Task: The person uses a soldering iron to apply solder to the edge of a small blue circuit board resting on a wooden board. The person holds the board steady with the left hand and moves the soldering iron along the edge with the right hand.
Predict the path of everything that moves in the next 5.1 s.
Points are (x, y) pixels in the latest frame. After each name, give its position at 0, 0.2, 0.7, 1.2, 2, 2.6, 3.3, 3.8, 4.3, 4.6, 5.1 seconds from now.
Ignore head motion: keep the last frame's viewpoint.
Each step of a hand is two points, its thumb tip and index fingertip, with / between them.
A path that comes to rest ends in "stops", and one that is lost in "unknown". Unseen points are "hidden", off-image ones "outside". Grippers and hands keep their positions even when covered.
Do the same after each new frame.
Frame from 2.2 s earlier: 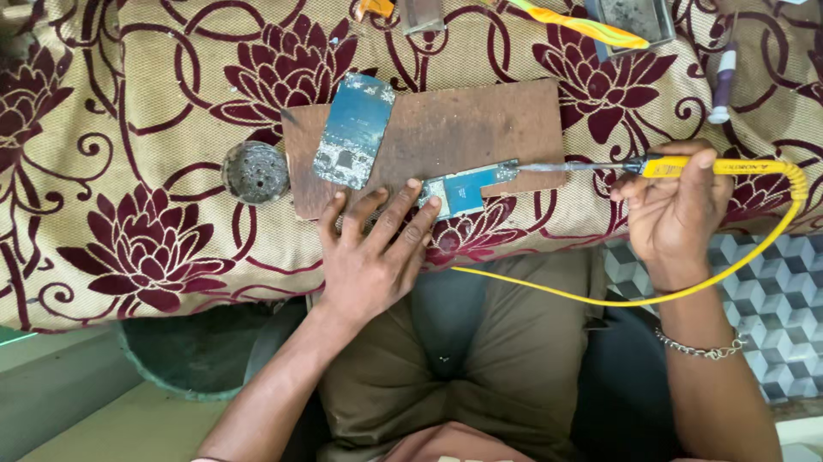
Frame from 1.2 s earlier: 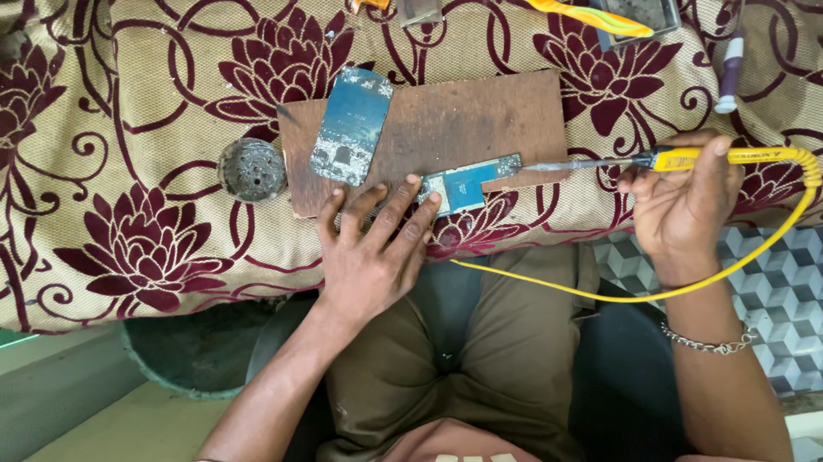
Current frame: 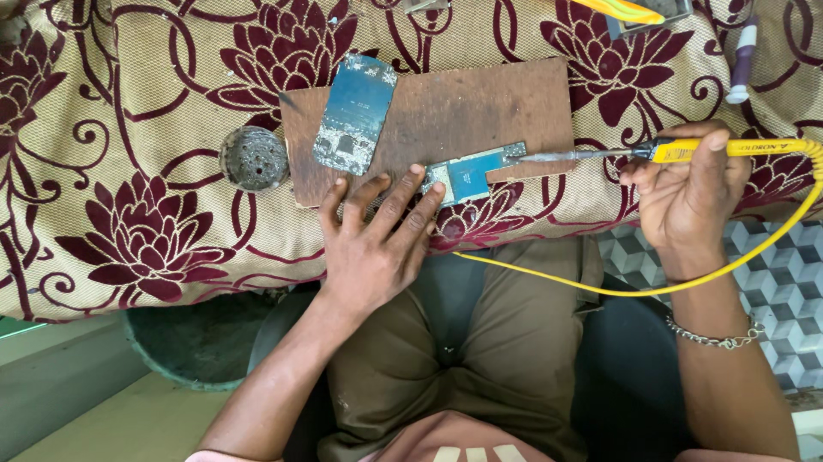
yellow soldering iron: (671, 150) (671, 150) (700, 142) (694, 143) (694, 151) (694, 149) stops
right hand: (724, 146)/(676, 160) (722, 147)/(674, 159) (758, 136)/(700, 158) (748, 132)/(693, 161) (736, 131)/(703, 167) (737, 130)/(704, 164) (741, 131)/(700, 160) (739, 132)/(699, 158) (745, 132)/(702, 159) stops

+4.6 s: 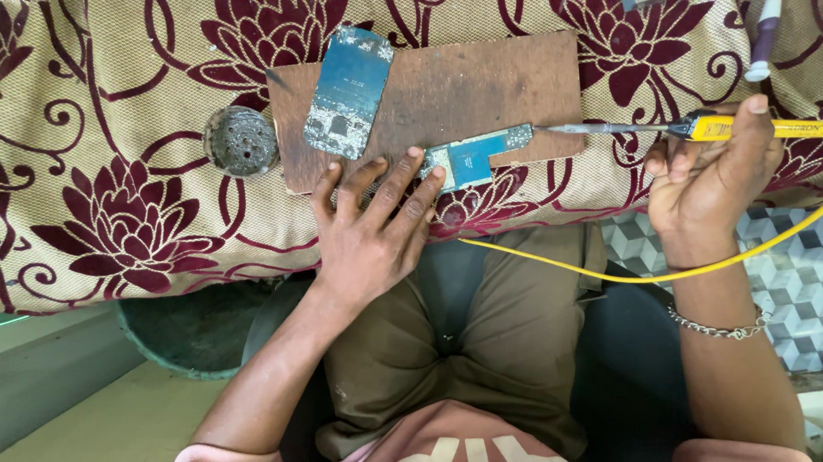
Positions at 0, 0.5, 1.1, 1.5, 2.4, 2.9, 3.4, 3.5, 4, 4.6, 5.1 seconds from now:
yellow soldering iron: (709, 128) (708, 127) (707, 128) (707, 126) (704, 127) (706, 126) (706, 127) (705, 126) (701, 127) (710, 124) (740, 106)
narrow notched blue circuit board: (468, 160) (469, 161) (468, 161) (468, 160) (467, 161) (467, 162) (468, 161) (468, 161) (469, 161) (467, 163) (449, 154)
left hand: (426, 206)/(438, 171) (425, 208)/(438, 171) (425, 208)/(438, 171) (426, 206)/(437, 171) (425, 208)/(436, 171) (426, 208)/(437, 171) (426, 208)/(437, 171) (425, 208)/(436, 171) (425, 207)/(438, 170) (431, 210)/(434, 172) (412, 176)/(417, 141)
right hand: (762, 113)/(711, 144) (763, 111)/(712, 142) (759, 113)/(711, 144) (763, 115)/(713, 143) (762, 115)/(707, 143) (762, 115)/(706, 144) (762, 116)/(705, 144) (763, 116)/(707, 143) (763, 119)/(704, 141) (769, 128)/(717, 134) (784, 117)/(709, 135)

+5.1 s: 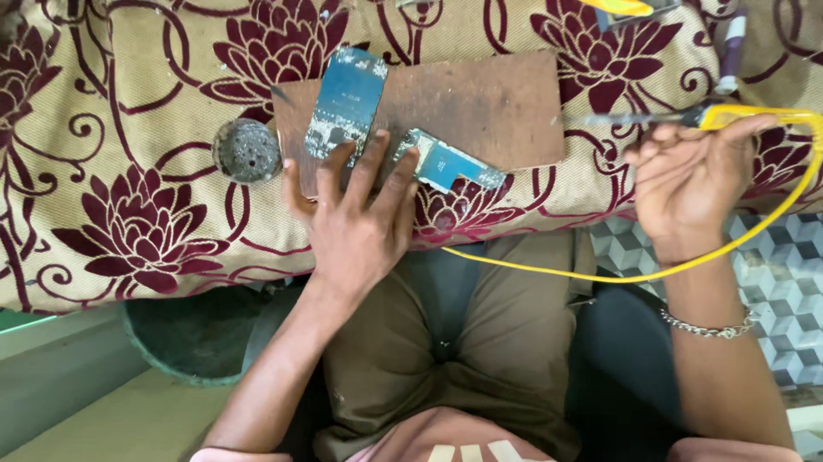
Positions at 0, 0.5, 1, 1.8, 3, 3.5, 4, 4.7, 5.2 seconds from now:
yellow soldering iron: (720, 118) (688, 60) (649, 73) (645, 74) (653, 71) stops
narrow notched blue circuit board: (442, 163) (460, 114) stops
left hand: (408, 184)/(412, 151) (456, 130)/(443, 85) (454, 128)/(441, 86) stops
right hand: (762, 128)/(692, 146) (736, 46)/(668, 73) (698, 40)/(647, 66) (692, 49)/(645, 73) (703, 48)/(654, 69) (701, 48)/(653, 68) (705, 48)/(654, 72) stops

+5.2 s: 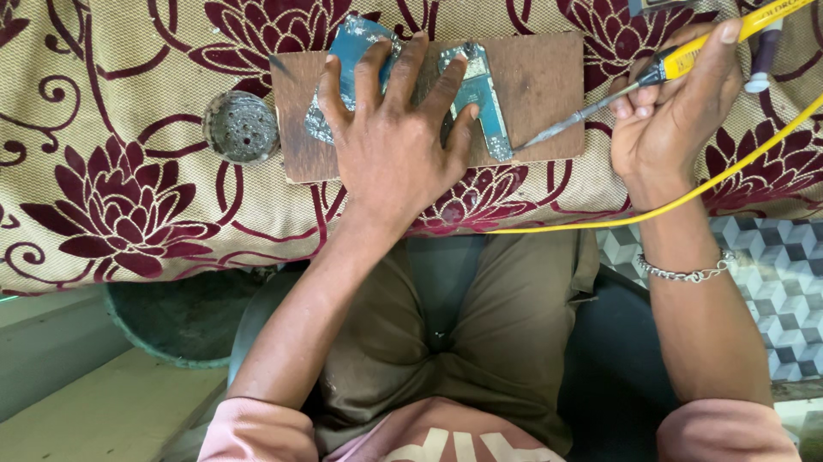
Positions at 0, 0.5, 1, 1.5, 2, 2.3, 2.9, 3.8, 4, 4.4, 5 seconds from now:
yellow soldering iron: (678, 62) (679, 62) (684, 56) (674, 40) (664, 47) (661, 47) (650, 40) (658, 41) (657, 40) (652, 40) (642, 38)
right hand: (736, 45)/(676, 71) (738, 44)/(677, 69) (741, 50)/(682, 65) (715, 39)/(672, 46) (699, 35)/(662, 59) (694, 35)/(660, 62) (678, 23)/(651, 69) (693, 22)/(659, 58) (689, 23)/(655, 66) (683, 22)/(654, 65) (671, 23)/(643, 68)

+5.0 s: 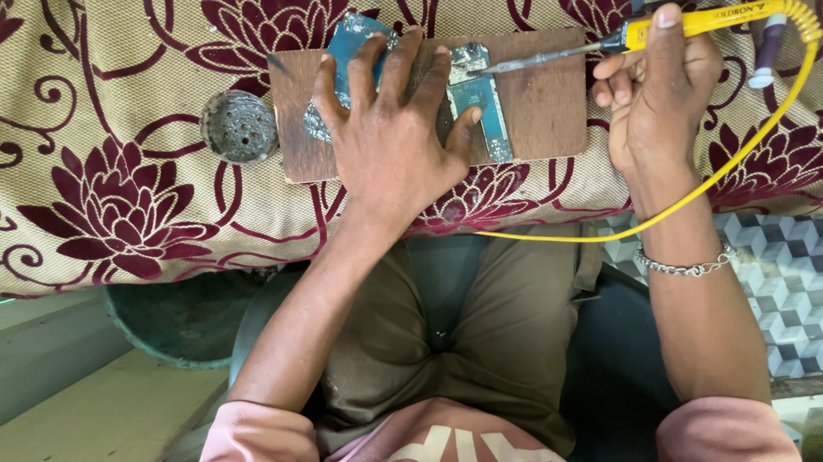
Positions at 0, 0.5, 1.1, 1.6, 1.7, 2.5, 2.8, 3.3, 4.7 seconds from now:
yellow soldering iron: (644, 33) (677, 28) (681, 62) stops
right hand: (674, 18)/(645, 64) (719, 13)/(672, 46) (732, 29)/(682, 56) (722, 30)/(676, 65) (722, 29)/(677, 66) (720, 31)/(677, 70) stops

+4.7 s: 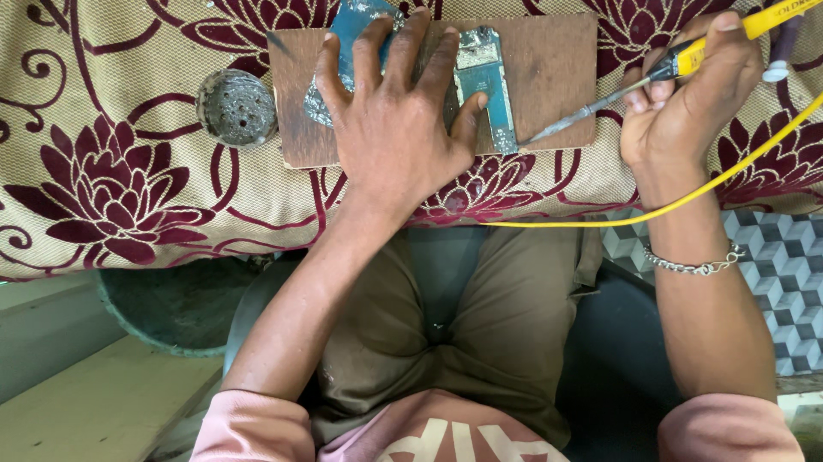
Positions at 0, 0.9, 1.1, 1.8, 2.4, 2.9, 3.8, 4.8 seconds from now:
yellow soldering iron: (691, 58) (692, 57) (690, 57) (694, 51) (695, 38) (691, 41) (688, 34) (674, 35)
right hand: (736, 21)/(690, 66) (741, 20)/(691, 63) (738, 22)/(688, 67) (742, 17)/(698, 60) (747, 8)/(704, 32) (737, 7)/(701, 39) (731, 12)/(689, 47) outside/(686, 48)

